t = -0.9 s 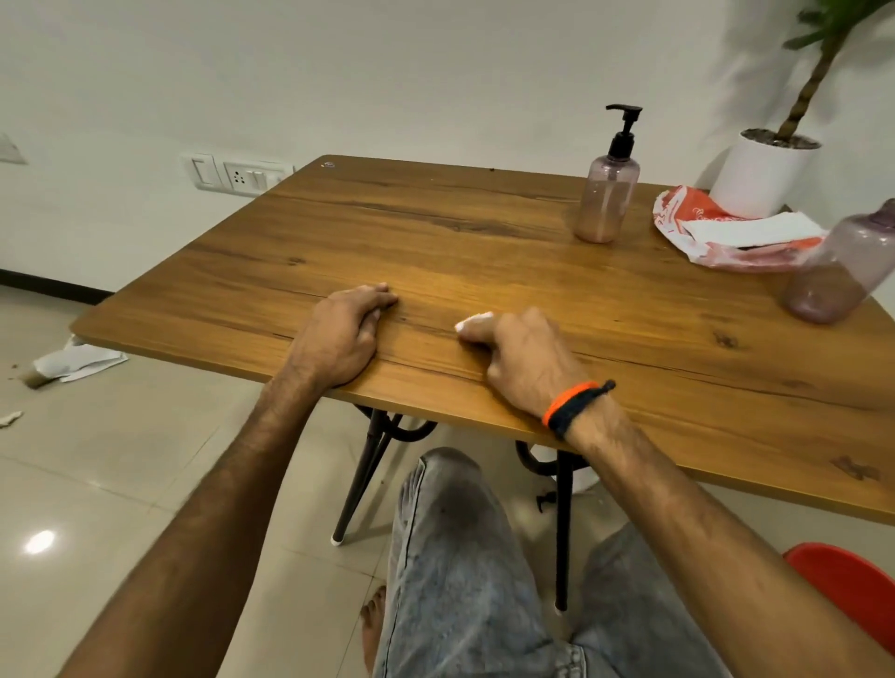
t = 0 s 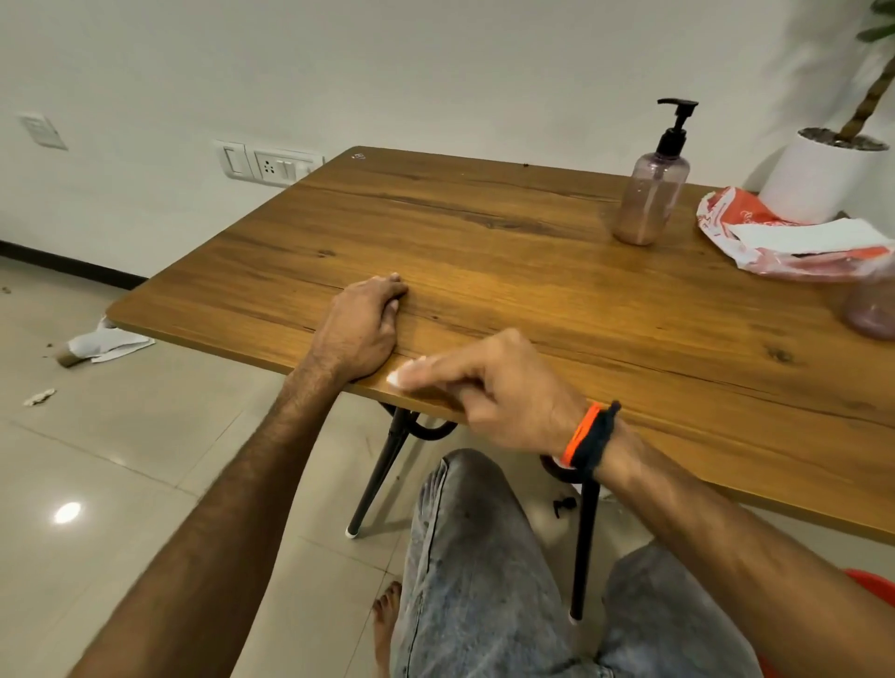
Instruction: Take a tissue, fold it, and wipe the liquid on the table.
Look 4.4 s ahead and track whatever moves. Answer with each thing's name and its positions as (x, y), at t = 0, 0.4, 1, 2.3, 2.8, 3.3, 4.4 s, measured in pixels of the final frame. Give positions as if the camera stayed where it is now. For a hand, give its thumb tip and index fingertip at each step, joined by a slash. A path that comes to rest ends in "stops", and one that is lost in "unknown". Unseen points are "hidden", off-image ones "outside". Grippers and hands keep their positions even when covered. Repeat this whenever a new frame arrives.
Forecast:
folded white tissue: (400, 376) (415, 330) (486, 313) (518, 338) (546, 310) (583, 303) (888, 385)
left hand: (396, 302)/(406, 284) (394, 301)/(406, 283) (395, 302)/(406, 282) (395, 302)/(407, 283) (499, 306)/(493, 276) (603, 319)/(579, 291) outside
right hand: (450, 385)/(398, 370) (444, 349)/(396, 336) (519, 341)/(472, 313) (542, 340)/(528, 319) (565, 312)/(567, 298) (611, 315)/(622, 295) outside

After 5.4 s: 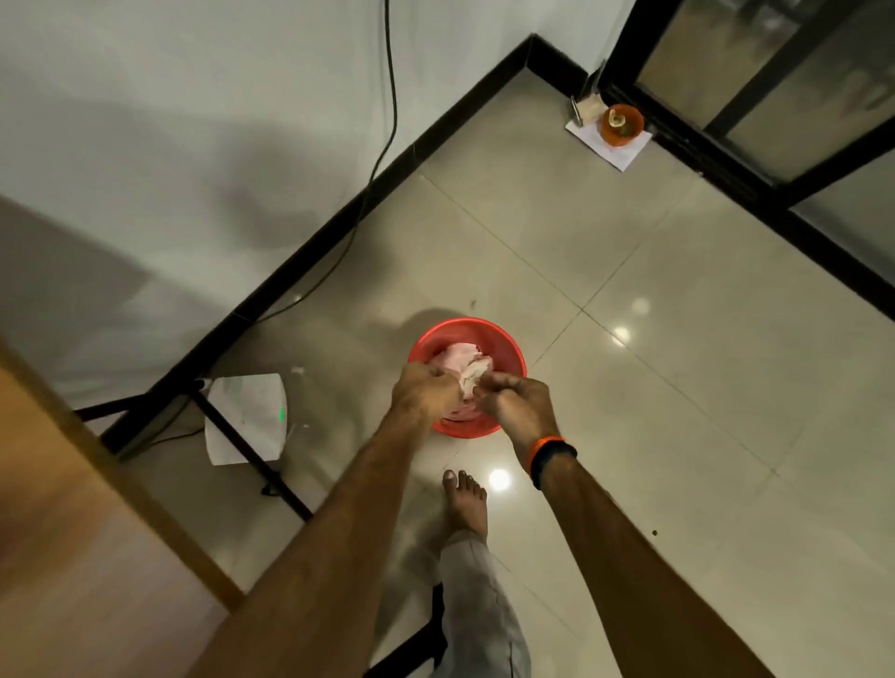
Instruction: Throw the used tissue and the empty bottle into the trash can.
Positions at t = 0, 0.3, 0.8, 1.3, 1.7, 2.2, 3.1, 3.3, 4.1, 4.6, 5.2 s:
empty purple bottle without cap: outside outside outside outside outside (326, 376) (468, 358) (468, 358) hidden hidden hidden
left hand: (455, 386)/(462, 382) (460, 385)/(455, 379) (349, 452)/(332, 402) outside outside (306, 422)/(275, 351) (457, 384)/(449, 373) (461, 390)/(449, 378) outside unknown
right hand: (478, 401)/(474, 379) (491, 403)/(491, 384) (429, 455)/(416, 416) outside outside (349, 428)/(334, 342) (502, 394)/(502, 371) (502, 393)/(497, 368) outside outside outside

